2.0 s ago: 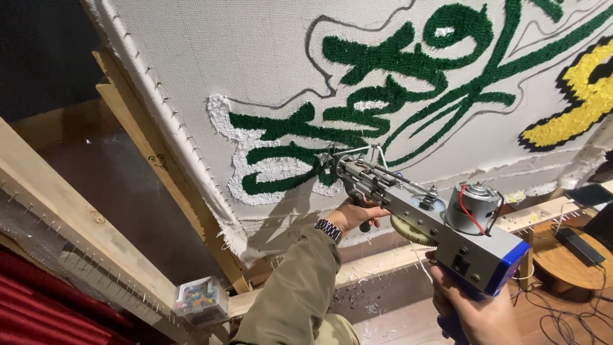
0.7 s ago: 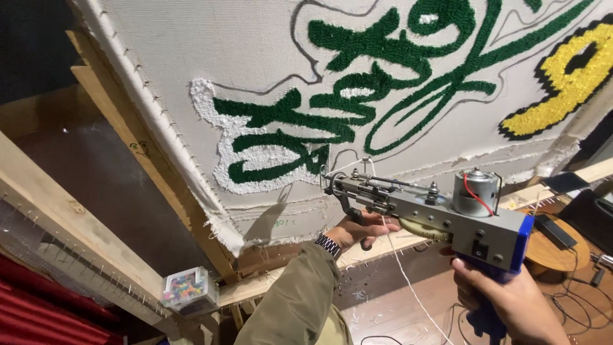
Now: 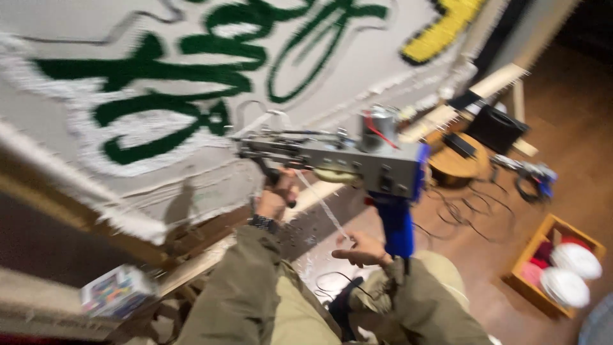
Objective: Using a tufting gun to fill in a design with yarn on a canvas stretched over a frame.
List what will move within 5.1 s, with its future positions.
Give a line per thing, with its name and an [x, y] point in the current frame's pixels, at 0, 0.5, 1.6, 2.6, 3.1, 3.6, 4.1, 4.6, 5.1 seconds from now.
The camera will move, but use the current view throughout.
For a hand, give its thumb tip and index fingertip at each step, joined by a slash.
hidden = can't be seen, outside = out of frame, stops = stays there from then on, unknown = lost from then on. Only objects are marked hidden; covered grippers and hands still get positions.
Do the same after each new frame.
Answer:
blue and silver tufting gun: [354, 163] [284, 145] [271, 176] [318, 157] [333, 152] [332, 152] [322, 137] [312, 135] [307, 145]
white yarn strand: [326, 208] [404, 246] [417, 178] [286, 241] [296, 234] [288, 225] [283, 216] [277, 211] [277, 214]
left hand: [297, 170]/[291, 174] [265, 168]/[267, 182] [250, 189]/[255, 193] [267, 176]/[271, 178] [280, 173]/[287, 175] [280, 165]/[285, 167] [272, 144]/[271, 153] [264, 139]/[272, 142] [266, 142]/[266, 148]
right hand: [342, 252]/[344, 243] [523, 298]/[521, 306] [372, 38]/[360, 47] [349, 189]/[354, 197] [349, 186]/[366, 200] [345, 190]/[358, 206] [330, 184]/[337, 189] [310, 179]/[320, 191] [307, 191]/[311, 193]

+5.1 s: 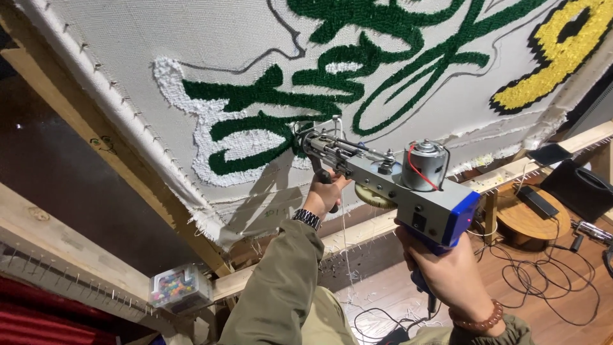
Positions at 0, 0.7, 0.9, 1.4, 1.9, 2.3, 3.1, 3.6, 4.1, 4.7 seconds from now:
blue and silver tufting gun: [397, 189] [401, 190] [399, 187] [379, 184] [364, 188] [368, 184] [369, 179] [405, 190] [428, 195] [406, 195]
white yarn strand: [347, 249] [348, 249] [348, 249] [341, 242] [341, 243] [344, 247] [343, 236] [362, 241] [359, 240] [351, 241]
left hand: [349, 176]/[347, 181] [354, 180]/[347, 186] [352, 178]/[346, 185] [329, 173]/[327, 176] [323, 171]/[321, 176] [319, 161]/[327, 164] [323, 167]/[318, 166] [359, 178]/[352, 185] [372, 182]/[362, 185] [364, 189]/[351, 192]
right hand: [401, 237]/[404, 240] [406, 239]/[411, 245] [403, 237]/[409, 245] [379, 242]/[384, 238] [365, 245]/[377, 225] [369, 238]/[367, 219] [375, 236]/[377, 225] [405, 244]/[410, 245] [424, 248]/[430, 247] [409, 244]/[409, 246]

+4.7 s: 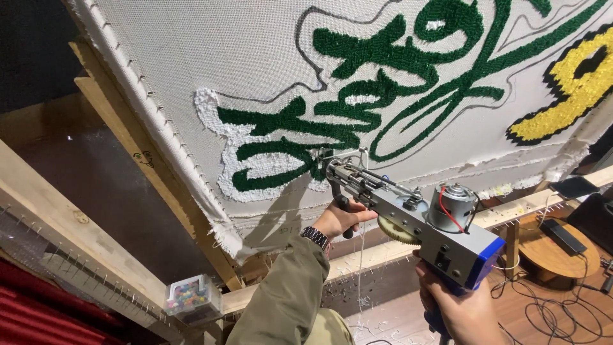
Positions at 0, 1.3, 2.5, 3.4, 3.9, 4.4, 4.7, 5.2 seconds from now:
blue and silver tufting gun: [418, 221] [410, 216] [387, 200] [401, 204] [440, 223] [423, 222] [417, 219] [414, 217]
left hand: [376, 213]/[363, 215] [370, 209]/[362, 213] [353, 193]/[343, 206] [362, 192]/[349, 201] [384, 204]/[376, 207] [373, 205]/[368, 214] [370, 204]/[358, 211] [370, 206]/[355, 215]
right hand: [418, 270]/[418, 272] [410, 265]/[412, 273] [389, 258]/[390, 245] [396, 253]/[395, 251] [432, 273]/[441, 270] [420, 269]/[421, 263] [416, 266]/[415, 259] [413, 265]/[417, 260]

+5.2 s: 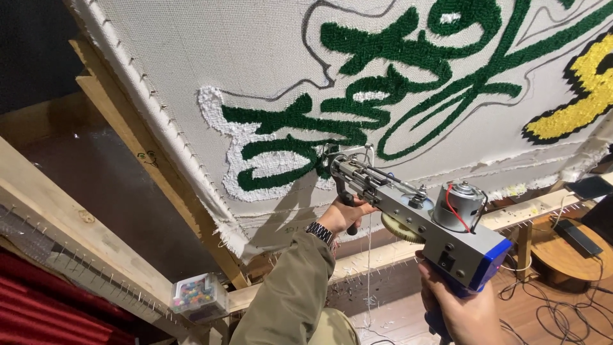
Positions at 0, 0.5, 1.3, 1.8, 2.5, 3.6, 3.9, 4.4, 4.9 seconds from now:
blue and silver tufting gun: [421, 219] [418, 215] [398, 199] [404, 199] [447, 225] [434, 221] [427, 215] [426, 211] [430, 215]
white yarn strand: [369, 266] [368, 264] [364, 255] [373, 261] [387, 264] [378, 264] stops
left hand: [376, 207]/[361, 216] [376, 203]/[373, 209] [363, 189]/[352, 200] [364, 187]/[361, 184] [390, 204]/[391, 209] [388, 213]/[375, 220] [384, 209]/[376, 214] [384, 203]/[372, 208] [386, 209]/[366, 212]
right hand: [420, 270]/[424, 265] [414, 265]/[421, 277] [391, 247]/[391, 259] [397, 247]/[396, 245] [441, 276]/[455, 283] [433, 271]/[434, 258] [425, 263]/[428, 276] [427, 262]/[430, 268] [430, 263]/[433, 268]

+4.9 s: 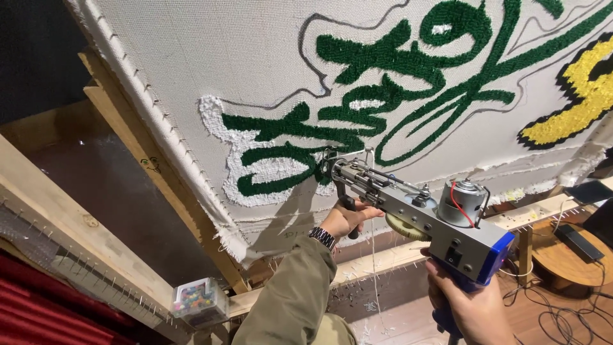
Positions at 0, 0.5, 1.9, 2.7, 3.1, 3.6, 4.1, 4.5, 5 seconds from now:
blue and silver tufting gun: [427, 219] [407, 207] [426, 212] [450, 227] [470, 237] [462, 234] [440, 221] [431, 214] [406, 206]
white yarn strand: [374, 268] [373, 264] [393, 256] [400, 271] [404, 273] [402, 271] [395, 266] [390, 263] [385, 262]
left hand: [384, 213]/[365, 216] [369, 200]/[361, 199] [377, 206]/[366, 205] [399, 212]/[385, 218] [409, 226]/[410, 223] [405, 226]/[401, 226] [393, 211]/[378, 217] [387, 207]/[378, 214] [367, 200]/[363, 206]
right hand: [427, 267]/[430, 272] [406, 261]/[406, 254] [424, 265]/[429, 261] [449, 277]/[453, 265] [467, 287]/[463, 265] [460, 283]/[454, 264] [441, 268]/[441, 260] [433, 259]/[436, 262] [412, 268]/[411, 265]

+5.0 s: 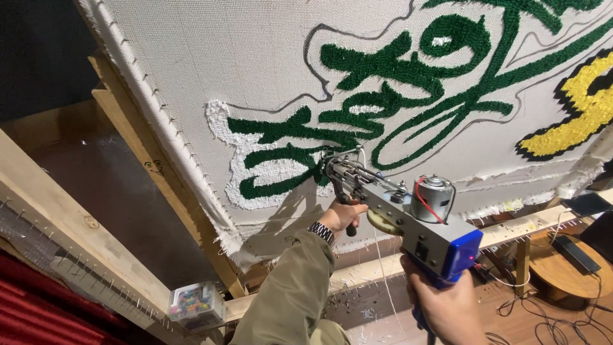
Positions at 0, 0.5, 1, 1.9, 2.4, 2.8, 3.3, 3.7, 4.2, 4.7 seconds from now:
blue and silver tufting gun: [405, 215] [398, 210] [404, 209] [466, 232] [440, 233] [427, 224] [408, 213] [409, 212] [420, 218] [460, 228]
white yarn strand: [383, 270] [387, 269] [389, 274] [411, 279] [394, 277] [391, 273] [386, 270] [393, 275] [393, 268] [405, 274]
left hand: [366, 207]/[362, 213] [362, 203]/[352, 212] [367, 198]/[366, 198] [405, 216]/[390, 217] [393, 223]/[376, 224] [385, 217]/[379, 218] [369, 206]/[360, 213] [368, 203]/[364, 206] [379, 207]/[364, 212] [397, 209]/[385, 212]
right hand: [410, 278]/[409, 275] [400, 265]/[395, 252] [400, 259]/[397, 247] [459, 287]/[457, 273] [441, 281]/[441, 269] [427, 269]/[432, 285] [412, 271]/[415, 254] [413, 265]/[411, 255] [420, 268]/[422, 269] [454, 280]/[455, 273]

